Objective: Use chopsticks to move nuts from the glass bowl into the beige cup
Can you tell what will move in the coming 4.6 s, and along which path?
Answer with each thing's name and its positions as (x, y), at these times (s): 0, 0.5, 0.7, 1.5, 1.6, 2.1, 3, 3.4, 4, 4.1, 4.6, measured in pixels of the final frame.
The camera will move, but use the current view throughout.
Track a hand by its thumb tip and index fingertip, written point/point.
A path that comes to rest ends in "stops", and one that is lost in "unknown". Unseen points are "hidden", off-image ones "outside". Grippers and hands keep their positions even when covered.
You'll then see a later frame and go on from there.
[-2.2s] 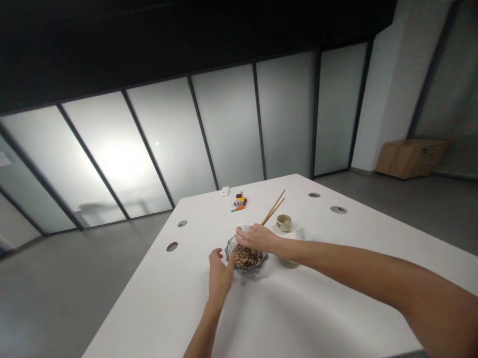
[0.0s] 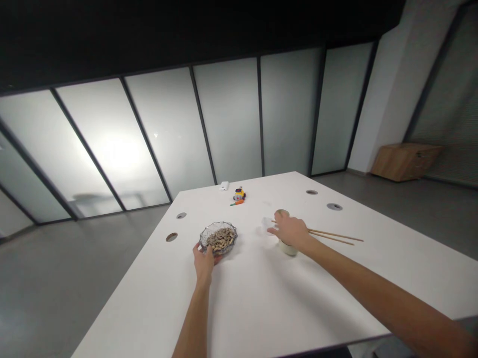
pair of wooden chopsticks: (321, 235) (334, 254) (328, 250) (299, 260) (300, 260) (298, 261) (304, 264) stops
beige ceramic cup: (289, 248) (289, 235) (287, 232) stops
left hand: (211, 244)/(199, 242) (210, 244)/(199, 241) (210, 244)/(199, 242) (208, 244)/(199, 242) (206, 244)/(197, 243) (211, 245)/(207, 240) (215, 247)/(213, 241) (217, 248)/(216, 242) (267, 235)/(253, 219) (267, 233)/(253, 219) (262, 232)/(251, 222)
right hand: (271, 229)/(276, 221) (288, 241)/(285, 238) (287, 239)/(283, 235) (270, 269)/(270, 272) (270, 270)/(270, 273) (265, 285)/(266, 271) (265, 277)/(265, 270) (271, 275)/(270, 273) (270, 272)/(266, 271) stops

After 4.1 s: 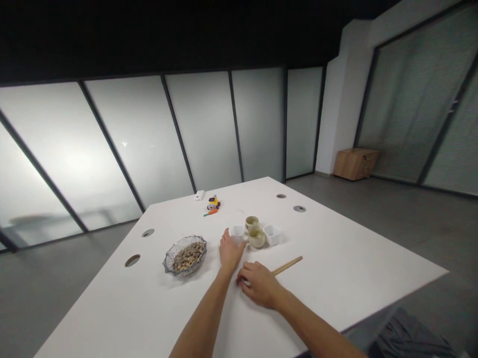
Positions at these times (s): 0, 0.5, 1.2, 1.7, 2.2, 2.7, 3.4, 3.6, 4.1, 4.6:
right hand: (244, 284)/(240, 284) (244, 282)/(240, 285) (251, 260)/(264, 272) (252, 261)/(265, 272) (249, 262)/(266, 273) (248, 264)/(264, 275) (248, 265)/(263, 275) (248, 265)/(263, 277) stops

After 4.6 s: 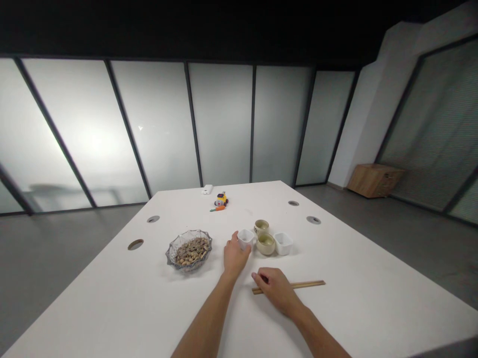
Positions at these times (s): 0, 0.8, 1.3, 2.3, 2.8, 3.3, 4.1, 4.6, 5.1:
pair of wooden chopsticks: (291, 286) (291, 286) (291, 286) (287, 287) (293, 299) (278, 285) (287, 297) (287, 298) (292, 282)
small white plastic container: (246, 239) (246, 238) (247, 239) (245, 238) (235, 233) (147, 258) stops
beige ceramic cup: (266, 244) (266, 244) (266, 244) (266, 244) (266, 244) (266, 244) (266, 241) (181, 276) (147, 276)
left hand: (247, 246)/(237, 233) (247, 247)/(238, 233) (248, 247)/(239, 234) (246, 245)/(235, 232) (233, 244)/(223, 225) (150, 261)/(135, 253) (271, 248)/(258, 228) (187, 277)/(170, 256) (156, 274)/(138, 263)
right hand: (252, 274)/(265, 286) (253, 276)/(262, 287) (253, 276)/(261, 287) (278, 295)/(267, 287) (284, 298)/(277, 300) (268, 284)/(261, 290) (272, 284)/(276, 305) (271, 284)/(279, 305) (276, 273)/(279, 283)

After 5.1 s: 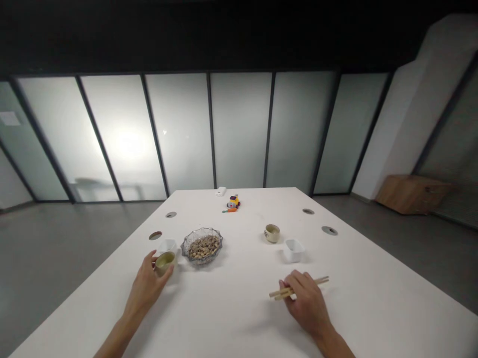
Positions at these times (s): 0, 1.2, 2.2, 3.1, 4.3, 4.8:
pair of wooden chopsticks: (300, 287) (215, 270) (227, 228) (221, 232) (289, 243) (258, 247)
small white plastic container: (293, 251) (194, 275) (193, 278) (184, 274) (181, 271) (181, 270)
beige ceramic cup: (272, 234) (272, 234) (272, 234) (272, 234) (264, 243) (234, 258)
left hand: (172, 263)/(157, 251) (166, 263)/(160, 255) (162, 265)/(159, 259) (181, 282)/(188, 278) (178, 280)/(182, 268) (177, 280)/(181, 267)
right hand: (284, 278)/(287, 289) (194, 279)/(197, 272) (215, 224)/(218, 231) (208, 232)/(212, 238) (259, 248)/(259, 239) (227, 258)/(230, 248)

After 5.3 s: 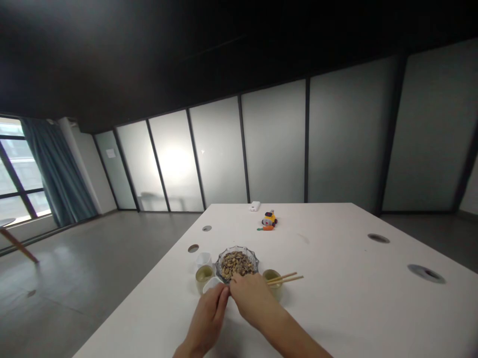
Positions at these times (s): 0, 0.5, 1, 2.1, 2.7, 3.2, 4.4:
pair of wooden chopsticks: (269, 282) (208, 258) (206, 264) stops
beige ceramic cup: (272, 283) (272, 285) (272, 286) (249, 301) stops
left hand: (227, 288)/(231, 302) (191, 265)/(193, 270) (195, 271)/(196, 273) (192, 274)/(190, 272) (301, 328)/(301, 297) (308, 338)/(300, 302) (309, 341)/(301, 305)
right hand: (238, 290)/(233, 293) (280, 290)/(268, 282) (273, 299)/(270, 272) (266, 304)/(264, 282) (298, 301)/(284, 289) (303, 319)/(291, 298) (303, 318)/(291, 298)

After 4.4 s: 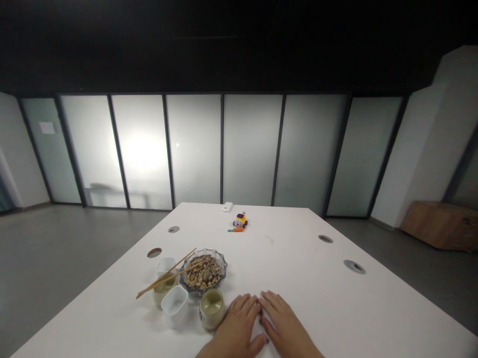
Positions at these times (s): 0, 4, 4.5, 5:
glass bowl of nuts: (204, 272) (269, 263) stops
pair of wooden chopsticks: (167, 274) hidden (213, 271) (254, 296)
right hand: (263, 319)/(254, 300) (281, 261)/(280, 267) (272, 281)/(266, 268) (254, 302)/(246, 304)

